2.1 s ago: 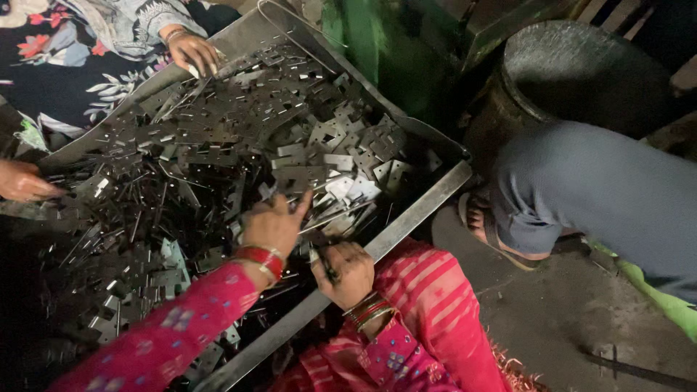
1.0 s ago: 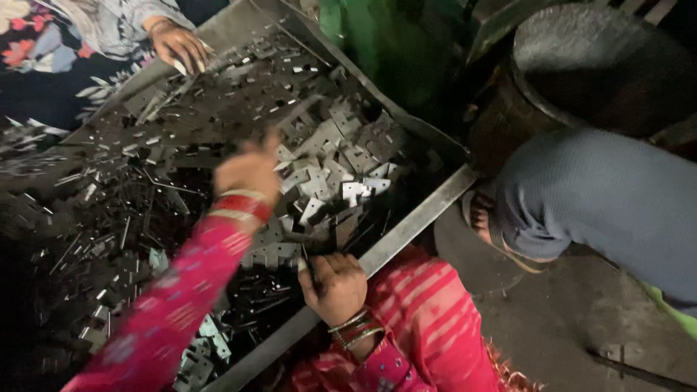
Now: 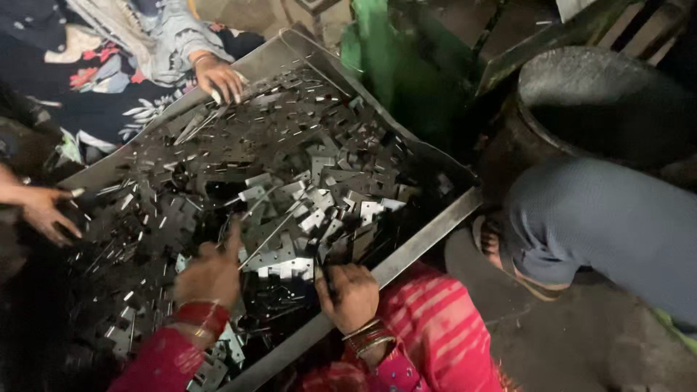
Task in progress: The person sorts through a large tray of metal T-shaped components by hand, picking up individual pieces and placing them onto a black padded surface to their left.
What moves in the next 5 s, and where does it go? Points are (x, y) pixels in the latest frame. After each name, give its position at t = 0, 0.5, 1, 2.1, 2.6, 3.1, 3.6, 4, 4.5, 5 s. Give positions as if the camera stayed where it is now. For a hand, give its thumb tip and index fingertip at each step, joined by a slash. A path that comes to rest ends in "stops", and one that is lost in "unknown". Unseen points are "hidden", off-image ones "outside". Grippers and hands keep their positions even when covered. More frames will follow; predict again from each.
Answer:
notched steel hinge plate: hidden hidden hidden hidden hidden hidden hidden (191, 305) (139, 303) (96, 334)
notched steel hinge plate: hidden hidden hidden hidden hidden hidden hidden (225, 245) (246, 294) (274, 263)
left hand: (225, 260)/(236, 213) (246, 241)/(230, 187) (269, 262)/(295, 233) (202, 259)/(227, 219) (328, 231)/(313, 195) (213, 276)/(203, 259) (183, 317)/(180, 304) (200, 315)/(195, 306) (125, 320)/(123, 314) (88, 331)/(89, 325)
right hand: (318, 274)/(329, 272) (322, 270)/(335, 274) (332, 270)/(343, 279) (334, 269)/(344, 269) (332, 273)/(343, 273) (329, 265)/(343, 257) (272, 262)/(283, 243) (227, 246)/(249, 223) (236, 285)/(234, 266) (254, 272)/(269, 262)

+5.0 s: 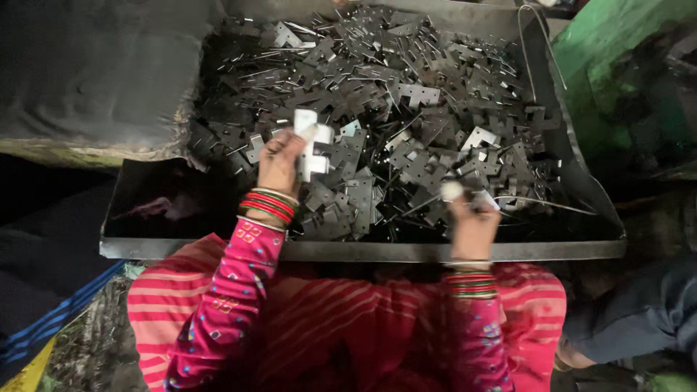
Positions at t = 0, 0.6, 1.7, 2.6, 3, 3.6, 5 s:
notched steel hinge plate: (310, 144) (354, 167) hidden hidden hidden hidden hidden
notched steel hinge plate: (475, 194) (409, 197) hidden hidden hidden hidden hidden
left hand: (309, 137)/(310, 133) (340, 182)/(340, 168) (348, 236)/(350, 203) (363, 220)/(349, 201) (381, 203)/(367, 187) (399, 205)/(390, 193) (344, 224)/(330, 211)
right hand: (455, 189)/(463, 190) (402, 197)/(394, 190) (395, 203)/(414, 187) (398, 201)/(409, 189) (397, 203)/(408, 193) (396, 200)/(408, 189) (498, 193)/(507, 172)

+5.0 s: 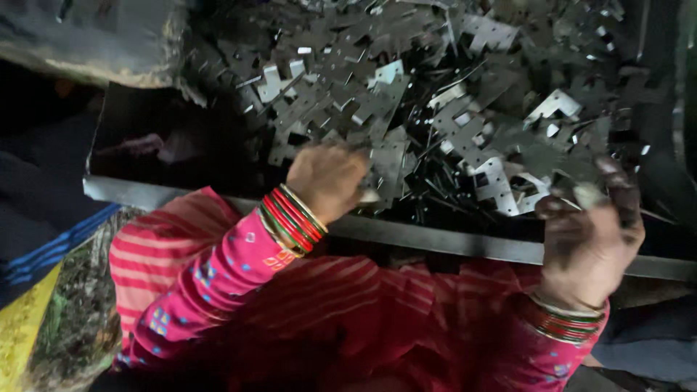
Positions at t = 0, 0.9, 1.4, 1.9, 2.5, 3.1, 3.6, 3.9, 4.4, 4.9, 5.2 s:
notched steel hinge plate: hidden (384, 165) (394, 152) (389, 125) (436, 138) outside outside outside stops
notched steel hinge plate: hidden (446, 189) (457, 190) (554, 206) (481, 149) (548, 158) (580, 192) (690, 238) (440, 197) (531, 203) hidden
notched steel hinge plate: hidden hidden hidden hidden hidden hidden hidden hidden hidden (409, 107) (442, 189)
left hand: (369, 191)/(355, 172) (379, 144)/(391, 138) (379, 145)/(379, 128) (371, 110)/(375, 105) (398, 170)/(411, 140) (254, 17)/outside outside (357, 112)/(343, 107) (381, 200)/(370, 145) (382, 89)/(400, 84) (442, 208)/(435, 176)
right hand: (581, 193)/(603, 168) (447, 212)/(461, 187) (454, 213)/(468, 191) (596, 209)/(588, 196) (455, 185)/(485, 154) (554, 180)/(553, 175) (594, 195)/(592, 205) outside/(690, 218) (422, 215)/(440, 206) (568, 181)/(549, 175) (468, 179)/(441, 168)

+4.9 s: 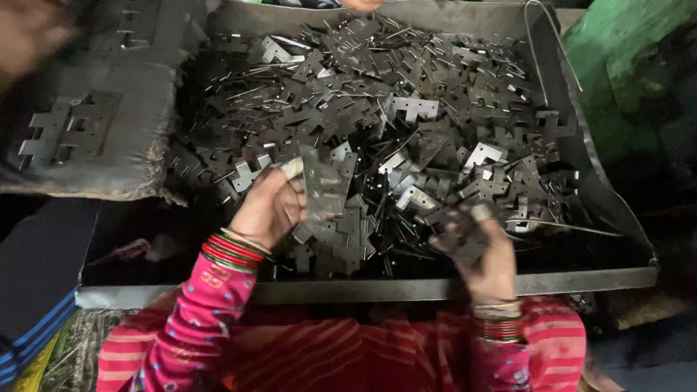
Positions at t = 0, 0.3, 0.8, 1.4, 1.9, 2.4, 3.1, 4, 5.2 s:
notched steel hinge plate: (322, 185) (380, 238) (362, 212) (12, 78) (5, 128) (5, 128) hidden hidden hidden
notched steel hinge plate: hidden hidden (463, 216) (475, 223) (544, 197) (411, 237) (458, 227) hidden hidden
notched steel hinge plate: hidden hidden hidden hidden hidden hidden (342, 200) (2, 48) (41, 143)
notched steel hinge plate: hidden hidden hidden hidden hidden hidden hidden (467, 215) (472, 233)
left hand: (303, 176)/(323, 166) (386, 254)/(376, 228) (345, 211)/(350, 197) (11, 94)/(9, 98) (283, 175)/(276, 163) (318, 236)/(326, 205) (332, 197)/(342, 182) outside (328, 235)/(339, 207)
right hand: (481, 208)/(469, 206) (400, 225)/(381, 220) (443, 226)/(455, 214) (494, 217)/(497, 222) (533, 235)/(545, 212) (407, 261)/(413, 246) (463, 209)/(446, 206) (475, 228)/(476, 217) (494, 208)/(468, 214)

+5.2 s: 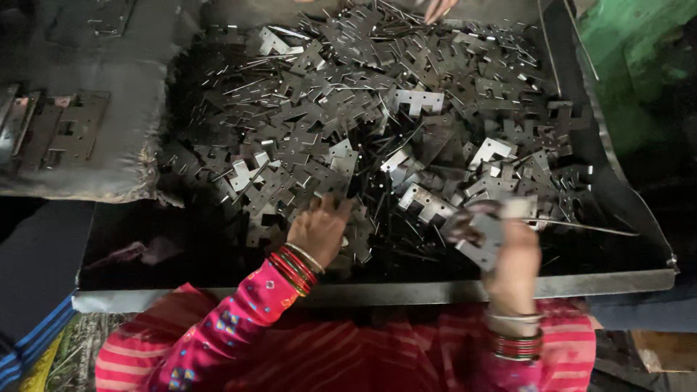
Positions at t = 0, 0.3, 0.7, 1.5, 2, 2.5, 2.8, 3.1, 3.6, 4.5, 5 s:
notched steel hinge plate: hidden (351, 214) (328, 183) (151, 65) (77, 107) (77, 107) (77, 107) (77, 107) (77, 107) hidden hidden
notched steel hinge plate: (487, 232) (421, 206) (498, 217) (452, 214) (467, 187) (545, 215) (422, 202) (485, 208) (392, 218) hidden hidden
notched steel hinge plate: hidden hidden hidden hidden hidden (354, 227) (360, 212) (336, 189) (371, 223) (33, 27) (55, 85)
notched steel hinge plate: hidden hidden hidden hidden hidden hidden hidden hidden hidden (443, 201) (531, 206)
left hand: (335, 230)/(347, 201) (341, 263)/(348, 218) (319, 187)/(328, 168) (147, 112)/(133, 87) (310, 185)/(308, 170) (346, 252)/(340, 235) (354, 227)/(345, 217) (334, 180)/(339, 170) (390, 250)/(385, 213) (83, 47)/(35, 9) (337, 233)/(336, 233)
right hand: (511, 207)/(483, 212) (406, 229)/(419, 210) (500, 205)/(519, 203) (438, 221)/(454, 197) (473, 209)/(486, 200) (558, 212)/(544, 195) (426, 224)/(438, 214) (469, 211)/(483, 199) (417, 219)/(393, 222) (430, 208)/(449, 195) (549, 210)/(534, 190)

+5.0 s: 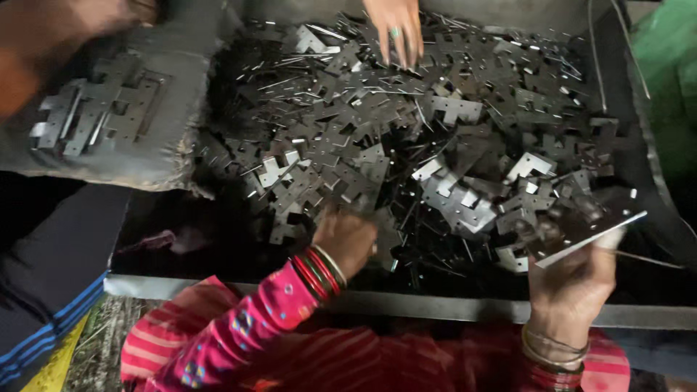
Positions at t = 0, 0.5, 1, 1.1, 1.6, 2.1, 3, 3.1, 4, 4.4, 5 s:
notched steel hinge plate: (583, 229) (456, 228) (465, 225) (475, 226) (506, 239) (493, 237) hidden hidden hidden hidden hidden
notched steel hinge plate: hidden hidden hidden hidden (406, 265) (387, 207) (401, 204) (401, 218) (132, 110) stops
notched steel hinge plate: hidden hidden hidden hidden hidden hidden hidden hidden (492, 214) (487, 213) (452, 209)
notched steel hinge plate: hidden hidden hidden hidden hidden hidden hidden hidden (397, 252) (408, 267) (382, 212)
left hand: (368, 241)/(366, 242) (377, 245)/(366, 212) (373, 244)/(389, 223) (379, 251)/(407, 228) (403, 275)/(411, 259) (367, 206)/(366, 179) (384, 212)/(398, 207) (398, 228)/(408, 208) (346, 202)/(334, 198) (396, 267)/(398, 251) (375, 207)/(376, 199)
right hand: (604, 235)/(586, 212) (440, 239)/(454, 224) (447, 234)/(458, 230) (452, 236)/(460, 223) (538, 215)/(522, 214) (484, 222)/(477, 208) (459, 223)/(485, 183) (455, 221)/(476, 187) (474, 224)/(477, 209) (492, 221)/(486, 203) (435, 226)/(439, 213)

